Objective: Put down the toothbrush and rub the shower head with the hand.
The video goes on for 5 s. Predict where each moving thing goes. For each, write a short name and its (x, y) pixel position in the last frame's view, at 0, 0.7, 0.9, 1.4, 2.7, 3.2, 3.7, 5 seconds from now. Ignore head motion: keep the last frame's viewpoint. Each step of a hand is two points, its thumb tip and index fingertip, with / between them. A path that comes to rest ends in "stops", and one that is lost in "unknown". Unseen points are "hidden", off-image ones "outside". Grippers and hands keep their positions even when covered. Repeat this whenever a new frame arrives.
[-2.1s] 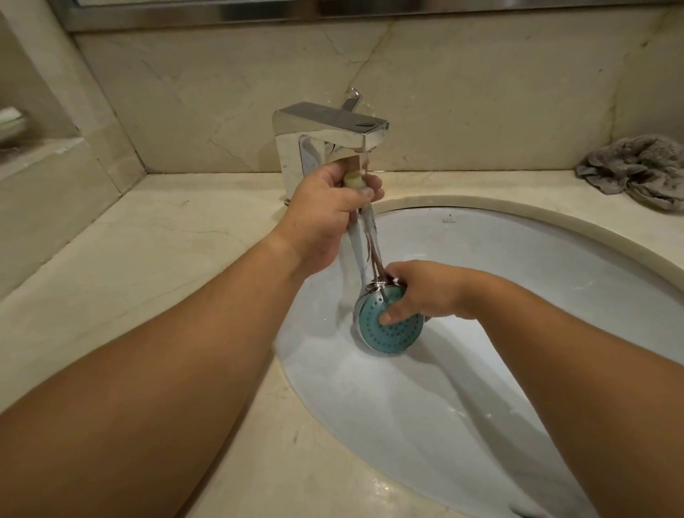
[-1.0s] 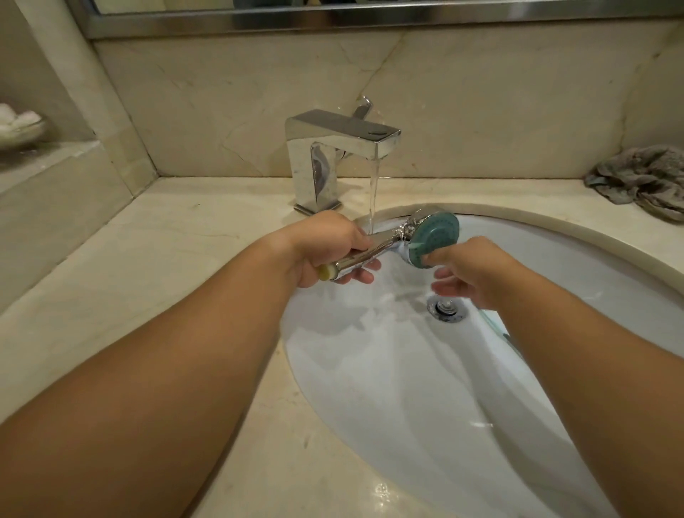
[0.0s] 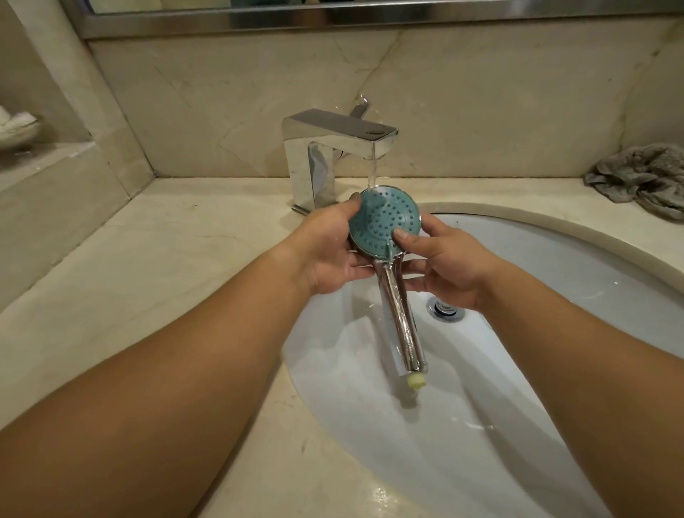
chrome shower head with teal face: (390, 269) (392, 281) (389, 279) (390, 274) (382, 273) (374, 269) (375, 266) (369, 264)
left hand: (361, 201)/(383, 220) (353, 212)/(385, 215) (355, 203)/(385, 211) (341, 198)/(383, 208) (356, 193)/(392, 197) (343, 190)/(381, 200) (338, 188)/(381, 193) (332, 184)/(369, 190)
right hand: (392, 237)/(386, 218) (372, 190)/(391, 216) (413, 179)/(390, 210) (371, 185)/(397, 206) (386, 176)/(393, 199) (384, 212)/(381, 182) (387, 189)/(376, 174) (373, 250)/(378, 181)

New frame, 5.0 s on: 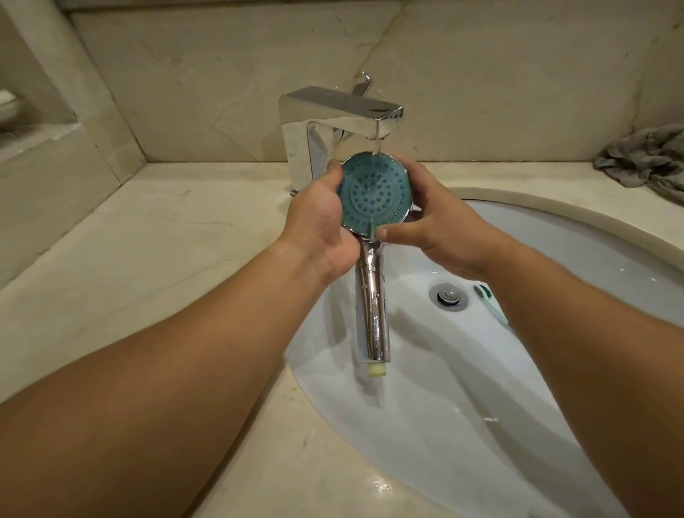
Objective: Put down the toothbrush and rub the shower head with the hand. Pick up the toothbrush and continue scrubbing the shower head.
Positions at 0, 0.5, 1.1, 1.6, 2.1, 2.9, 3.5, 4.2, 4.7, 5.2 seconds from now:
chrome shower head with teal face: (371, 252) (384, 255) (374, 248) (376, 247) (388, 261) (369, 259) stops
white and green toothbrush: (498, 314) hidden hidden hidden hidden hidden (508, 322) (408, 184) (409, 186) (405, 190)
left hand: (333, 167)/(371, 174) (354, 175)/(391, 176) (339, 166)/(383, 172) (337, 165)/(376, 169) (353, 170)/(399, 175) (356, 180)/(380, 182) (342, 182)/(369, 184) (344, 169)/(374, 186) (342, 173)/(379, 183) (344, 177)/(384, 187)
right hand: (376, 237)/(380, 164) (393, 151)/(397, 174) (372, 225)/(381, 156) (363, 230)/(384, 155) (367, 158)/(398, 181) (424, 177)/(403, 199) (485, 299)/(475, 294) (412, 193)/(406, 197) (415, 196)/(422, 210) (411, 202)/(416, 218)

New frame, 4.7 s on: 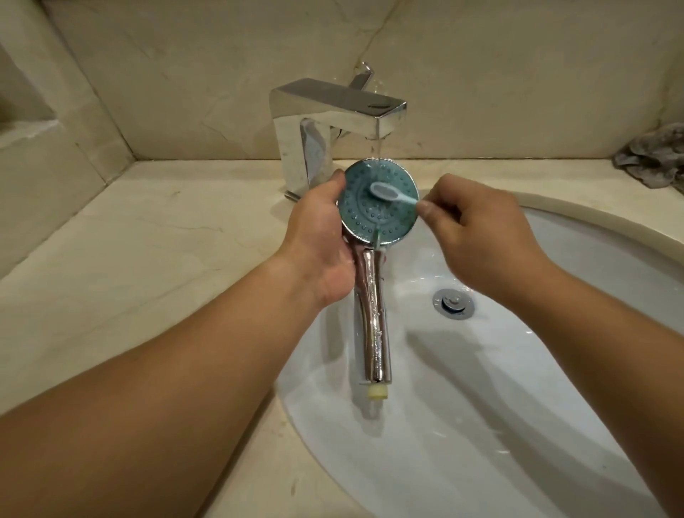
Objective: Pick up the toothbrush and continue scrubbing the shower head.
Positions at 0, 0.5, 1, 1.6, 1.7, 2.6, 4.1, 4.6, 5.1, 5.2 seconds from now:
white and green toothbrush: (414, 202) (407, 207) (414, 198) (408, 223) (414, 212) (418, 192) (402, 193) (420, 185) (426, 197) (405, 217)
left hand: (339, 175)/(380, 185) (342, 180)/(386, 189) (340, 180)/(379, 187) (331, 179)/(370, 185) (330, 178)/(369, 184) (336, 170)/(388, 195) stops
right hand: (419, 201)/(427, 216) (415, 207)/(420, 224) (419, 202)/(425, 221) (412, 219)/(422, 234) (418, 214)/(428, 229) (423, 179)/(430, 214) (409, 181)/(415, 221) (422, 182)/(426, 219) (431, 191)/(435, 225) (418, 200)/(422, 233)

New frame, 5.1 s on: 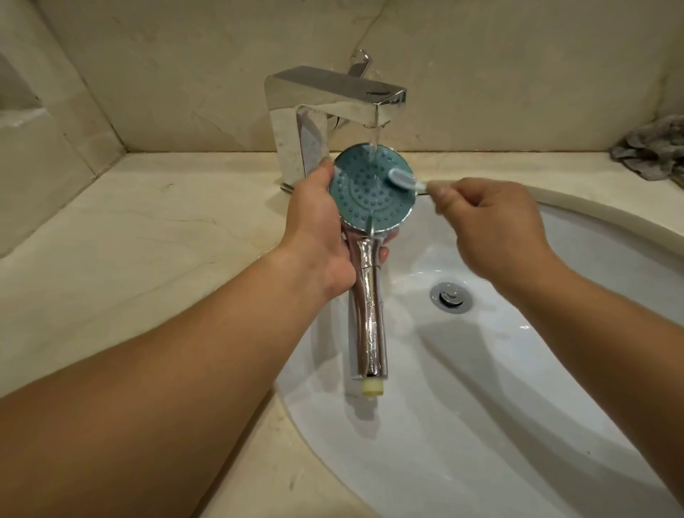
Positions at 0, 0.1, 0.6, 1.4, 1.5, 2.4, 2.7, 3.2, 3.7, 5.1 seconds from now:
white and green toothbrush: (424, 188) (404, 209) (418, 188) (412, 186) (400, 192) (411, 209) (398, 205) (390, 219) (387, 213) (425, 169)
left hand: (330, 165)/(380, 186) (332, 166)/(385, 185) (327, 163)/(380, 183) (334, 161)/(388, 183) (336, 160)/(389, 183) (330, 162)/(384, 182) (347, 159)/(397, 179) (343, 157)/(389, 178) (348, 160)/(397, 185) (358, 166)/(401, 195)
right hand: (430, 181)/(434, 217) (417, 191)/(420, 225) (425, 181)/(426, 216) (418, 174)/(423, 215) (410, 178)/(414, 218) (421, 193)/(433, 226) (403, 182)/(414, 197) (393, 200)/(405, 206) (394, 192)/(404, 200) (424, 158)/(429, 195)

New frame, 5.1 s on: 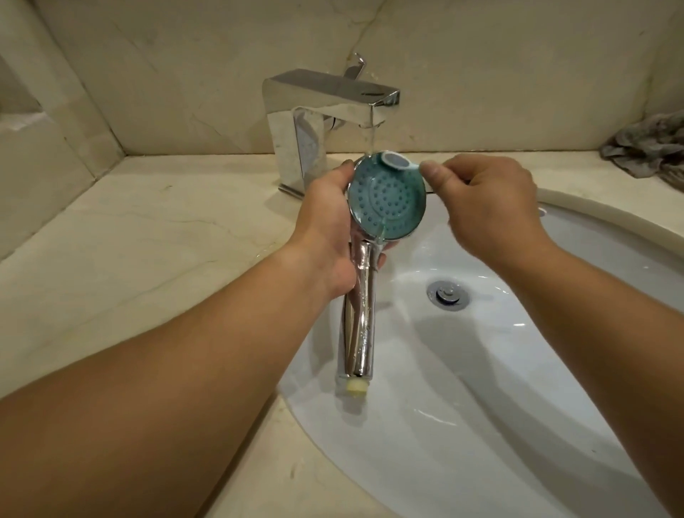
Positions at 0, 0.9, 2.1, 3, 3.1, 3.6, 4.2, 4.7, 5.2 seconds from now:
white and green toothbrush: (419, 168) (431, 178) (407, 207) (419, 161) (415, 166) (410, 183) (412, 208) (415, 203) (414, 188)
left hand: (354, 166)/(397, 194) (342, 165)/(387, 186) (325, 170)/(375, 185) (348, 163)/(389, 188) stops
right hand: (418, 157)/(423, 193) (437, 166)/(449, 200) (413, 192)/(424, 218) (420, 149)/(430, 194) (418, 154)/(429, 196) (410, 172)/(421, 201) (413, 189)/(417, 196) (415, 182)/(417, 191) (412, 174)/(419, 196)

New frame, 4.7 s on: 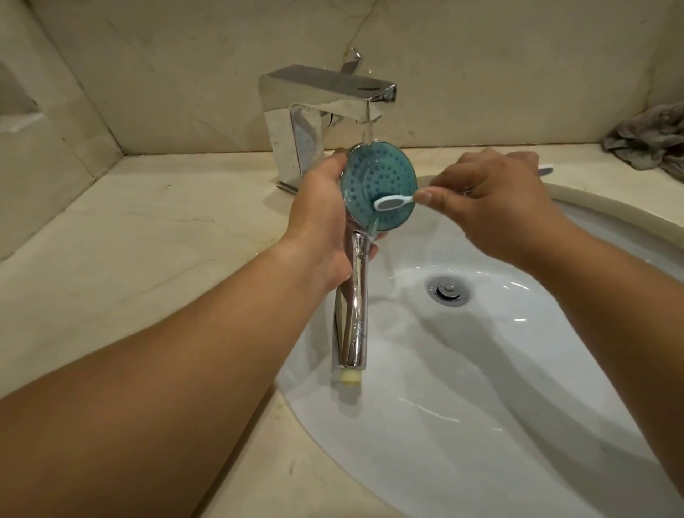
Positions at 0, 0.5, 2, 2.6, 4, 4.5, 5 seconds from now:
white and green toothbrush: (414, 199) (412, 183) (438, 183) (422, 192) (403, 216) (395, 213) (402, 159)
left hand: (345, 157)/(387, 181) (350, 156)/(391, 184) (335, 159)/(378, 178) (325, 159)/(375, 178) (319, 163)/(363, 179) (312, 164)/(361, 179) (328, 160)/(373, 179)
right hand: (413, 177)/(415, 187) (409, 169)/(417, 192) (436, 171)/(447, 200) (419, 187)/(432, 208) (404, 202)/(412, 228) (397, 199)/(405, 225) (408, 146)/(415, 186)

